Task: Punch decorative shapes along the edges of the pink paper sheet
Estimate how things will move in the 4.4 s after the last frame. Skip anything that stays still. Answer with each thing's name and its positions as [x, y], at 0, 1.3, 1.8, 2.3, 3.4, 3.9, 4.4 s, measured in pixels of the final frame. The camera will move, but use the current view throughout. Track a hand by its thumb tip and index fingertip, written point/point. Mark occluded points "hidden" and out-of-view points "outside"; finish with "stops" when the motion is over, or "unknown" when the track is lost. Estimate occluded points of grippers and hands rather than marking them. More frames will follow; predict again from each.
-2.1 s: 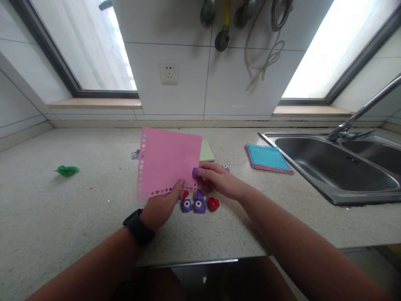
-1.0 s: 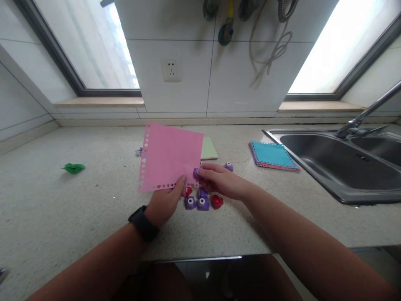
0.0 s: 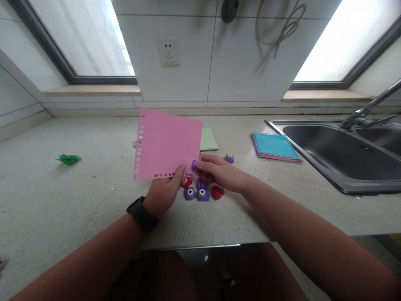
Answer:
pink paper sheet: [168, 146] [165, 148] [163, 149] [164, 148] hidden hidden [160, 143]
purple craft punch: [196, 166] [195, 168] [196, 166] [203, 156] hidden hidden hidden
right hand: [194, 164]/[200, 171] [193, 164]/[195, 170] [194, 163]/[198, 169] [204, 151]/[205, 159] [212, 153]/[214, 157] [209, 150]/[208, 152] [201, 157]/[200, 156]

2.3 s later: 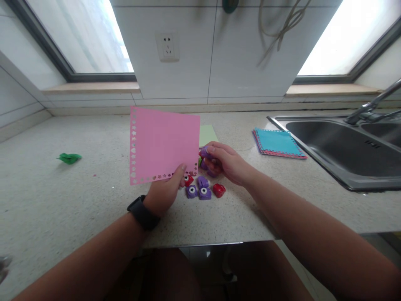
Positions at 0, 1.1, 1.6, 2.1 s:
right hand: [205, 148]/[207, 157] [214, 151]/[216, 155] [210, 148]/[209, 149] [203, 154]/[202, 153]

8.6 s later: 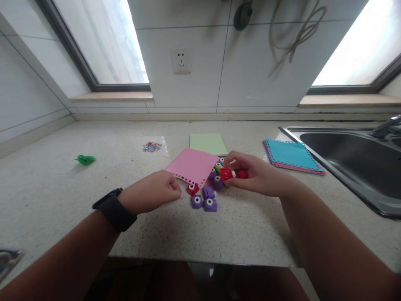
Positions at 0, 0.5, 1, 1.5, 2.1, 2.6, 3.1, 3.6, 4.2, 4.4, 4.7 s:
pink paper sheet: [193, 166] [193, 166] [198, 159] [189, 139] [226, 132] [219, 147] [194, 129] [197, 132] [203, 137] [201, 141] [203, 134]
red craft punch: [227, 174] [233, 193] [232, 197] stops
red craft punch: [242, 174] [243, 187] [241, 162] [234, 157] [248, 151] [274, 126] [255, 138] [253, 143] [252, 146] [253, 148] [254, 149]
left hand: [178, 195]/[170, 201] [187, 170]/[191, 188] [187, 169]/[186, 178] [188, 171]/[185, 186] [209, 161]/[212, 160] [204, 156]/[211, 150] [193, 156]/[197, 150] unknown
right hand: [227, 182]/[226, 172] [236, 203]/[235, 194] [238, 172]/[230, 160] [231, 164]/[224, 158] [243, 167]/[236, 148] [264, 134]/[263, 118] [249, 146]/[251, 135] [244, 154]/[252, 140] [244, 155]/[250, 140] [245, 156]/[253, 141] [246, 159]/[251, 144]

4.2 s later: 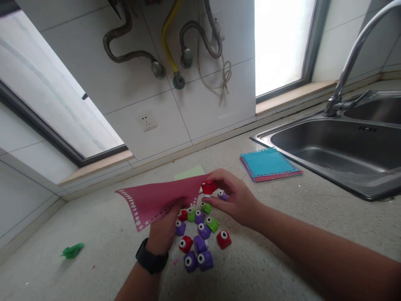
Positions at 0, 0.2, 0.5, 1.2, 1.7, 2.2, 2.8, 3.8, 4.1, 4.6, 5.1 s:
pink paper sheet: [163, 197] [163, 202] [162, 195] [176, 184] [178, 182] [175, 182] [174, 180] stops
red craft punch: [209, 188] [209, 190] [209, 192] [204, 195] [202, 201] [200, 205] [200, 206] [201, 206] [200, 204] [210, 192] [221, 207]
left hand: [180, 199]/[185, 202] [179, 201]/[185, 200] [180, 202]/[186, 204] [188, 203]/[191, 200] [189, 200]/[196, 199] [189, 200]/[194, 198] [190, 200]/[194, 198] [191, 201]/[195, 197] [189, 201]/[193, 196] [184, 199]/[187, 207] [181, 197]/[181, 212]
right hand: [204, 200]/[205, 183] [206, 200]/[206, 185] [205, 205]/[205, 188] [200, 196]/[206, 205] [195, 198]/[204, 207] [193, 203]/[202, 208] [192, 204]/[202, 210] [192, 206]/[201, 212] [192, 203]/[202, 213] [202, 196]/[207, 204] [212, 207]/[219, 212]

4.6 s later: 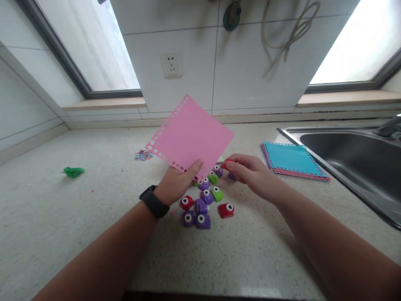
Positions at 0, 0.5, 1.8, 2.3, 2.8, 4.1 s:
pink paper sheet: [190, 139] [194, 137] [180, 134] [184, 135] [186, 132] [179, 148]
red craft punch: [227, 165] [230, 183] [225, 188] stops
green craft punch: [213, 178] [213, 178] [213, 178] [213, 178] [220, 161] [263, 143]
left hand: [202, 161]/[201, 170] [200, 158]/[194, 173] [189, 149]/[191, 151] [191, 151]/[194, 151] [194, 154]/[192, 169] [192, 162]/[192, 173]
right hand: [224, 164]/[224, 174] [226, 179]/[229, 186] [224, 172]/[221, 171] [212, 176]/[213, 172] [222, 160]/[222, 159] [251, 155]/[257, 137]

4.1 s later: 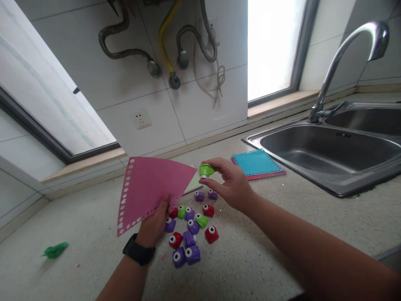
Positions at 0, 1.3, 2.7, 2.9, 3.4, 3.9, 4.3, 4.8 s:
pink paper sheet: [155, 189] [166, 180] [170, 177] [168, 177] stops
green craft punch: [206, 171] [194, 190] [186, 201] stops
left hand: [168, 198]/[173, 207] [174, 196]/[177, 193] [177, 194]/[182, 190] stops
right hand: [201, 182]/[202, 167] [190, 189]/[193, 198] [182, 196]/[191, 205] stops

